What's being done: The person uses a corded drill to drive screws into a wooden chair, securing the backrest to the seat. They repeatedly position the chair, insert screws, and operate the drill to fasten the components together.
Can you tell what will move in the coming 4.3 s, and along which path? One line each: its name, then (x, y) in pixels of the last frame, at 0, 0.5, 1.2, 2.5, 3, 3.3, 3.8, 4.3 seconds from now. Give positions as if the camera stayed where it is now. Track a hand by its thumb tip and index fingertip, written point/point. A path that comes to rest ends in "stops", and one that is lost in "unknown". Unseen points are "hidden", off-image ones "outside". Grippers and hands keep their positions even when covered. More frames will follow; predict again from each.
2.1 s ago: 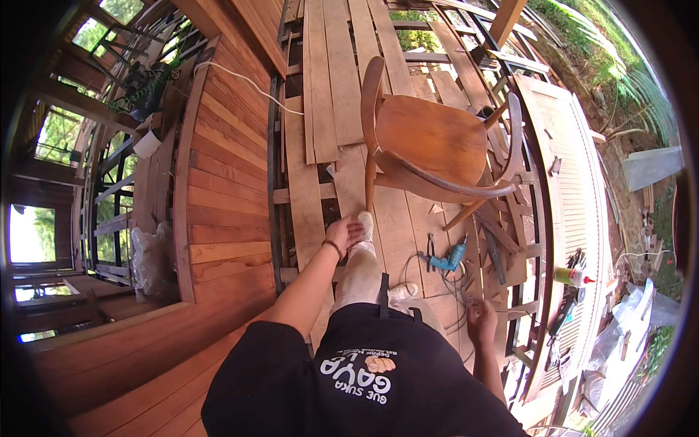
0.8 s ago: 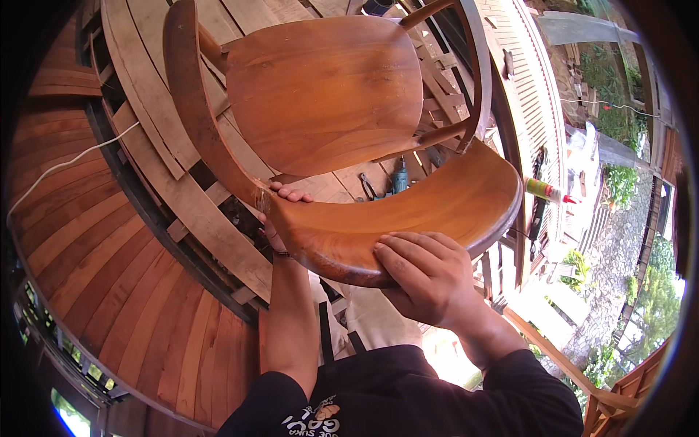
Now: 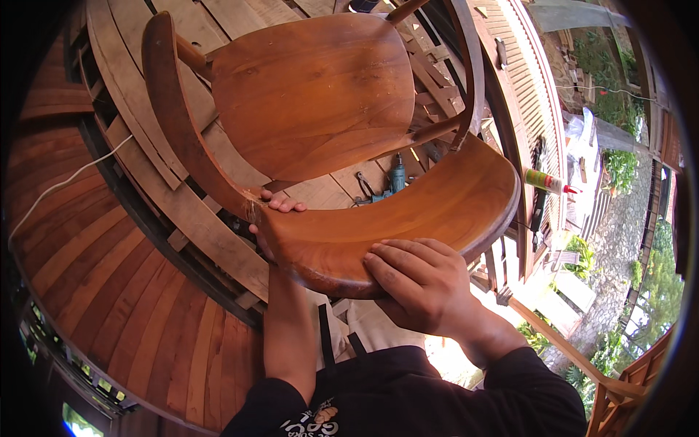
wooden chair with curved backrest: (317, 109) (316, 110) (315, 108) (340, 85) (346, 80) (355, 77) (339, 86) (333, 90)
left hand: (249, 231)/(264, 195) (252, 234)/(263, 199) (255, 231)/(269, 196) (244, 223)/(252, 205) (185, 143)/(186, 140) (189, 143)/(186, 145) (189, 140)/(192, 148) (192, 139)/(194, 145)
right hand: (386, 287)/(375, 258) (382, 286)/(373, 258) (469, 153)/(463, 137) (425, 181)/(403, 173) (462, 137)/(444, 128) (467, 126)/(448, 120) (468, 123)/(448, 123) (466, 126)/(448, 130)

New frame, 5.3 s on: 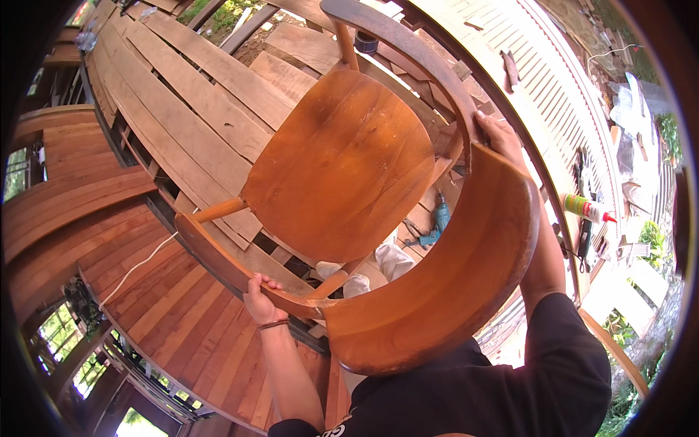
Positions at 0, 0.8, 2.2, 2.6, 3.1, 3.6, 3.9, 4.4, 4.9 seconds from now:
wooden chair with curved backrest: (344, 177) (349, 156) (382, 192) (389, 206) (418, 242) (418, 249) (418, 247) (417, 241) (419, 239)
left hand: (256, 275)/(259, 277) (281, 280)/(282, 279) (409, 287)/(407, 261) (406, 280)/(408, 262) (404, 267)/(402, 252) (408, 271)/(401, 252) (409, 271)/(403, 252) (408, 271)/(404, 253) (412, 265)/(404, 251)
right hand: (479, 114)/(466, 123) (480, 81)/(477, 65) (474, 253)/(460, 238) (459, 241)/(441, 228) (453, 248)/(436, 217) (448, 251)/(430, 221) (450, 250)/(433, 219) (451, 245)/(437, 215) (448, 247)/(436, 212)

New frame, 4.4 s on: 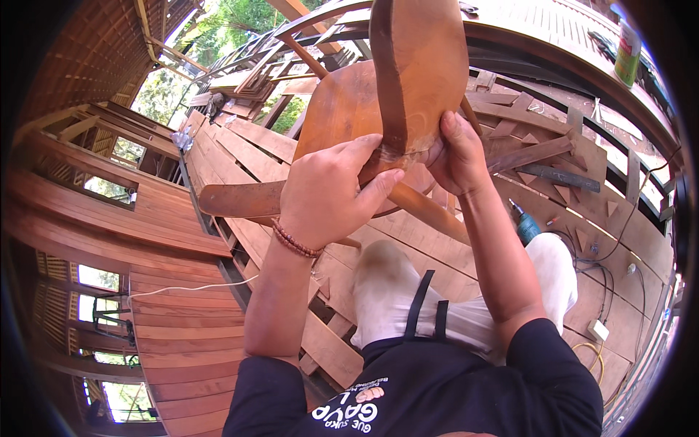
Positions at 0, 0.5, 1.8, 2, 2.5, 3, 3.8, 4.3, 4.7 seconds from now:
wooden chair with curved backrest: (377, 109) (380, 106) (380, 112) (380, 111) (392, 108) (401, 117) (375, 104) (372, 99) (379, 103)
left hand: (396, 172)/(372, 138) (403, 164)/(376, 142) (393, 178)/(374, 137) (396, 170)/(375, 135) (406, 158)/(376, 134) (398, 160)/(368, 135) (351, 125)/(381, 125) (373, 132)/(392, 132) (374, 147)/(380, 151)
right hand: (452, 111)/(416, 95) (448, 113)/(414, 94) (456, 107)/(407, 86) (456, 106)/(411, 88) (453, 106)/(406, 87) (445, 106)/(398, 96) (453, 105)/(417, 88) (462, 105)/(425, 90) (455, 103)/(418, 86)

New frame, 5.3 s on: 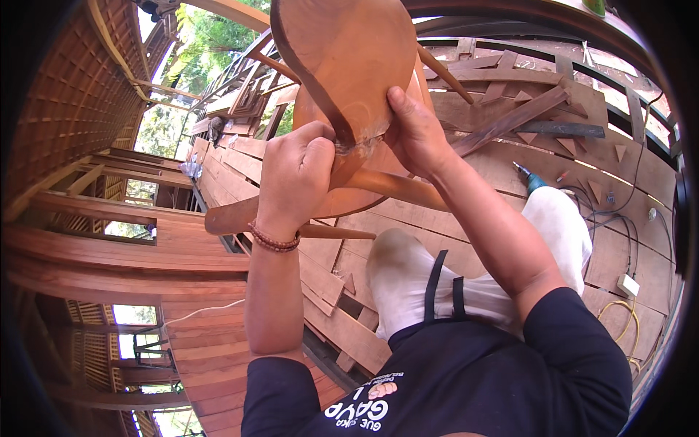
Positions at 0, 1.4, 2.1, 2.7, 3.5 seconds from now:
wooden chair with curved backrest: (355, 109) (371, 111) (390, 131) (402, 137) (394, 128)
teal corded drill: (535, 184) (535, 184) (544, 203) stops
left hand: (320, 140)/(332, 143) (372, 57)/(370, 34) (289, 58)/(297, 40) (349, 48)/(350, 19) (284, 43)/(292, 23)
right hand: (398, 82)/(358, 89) (405, 79)/(369, 82) (548, 220)/(561, 223) (545, 213)/(542, 215) (533, 210)/(533, 213)

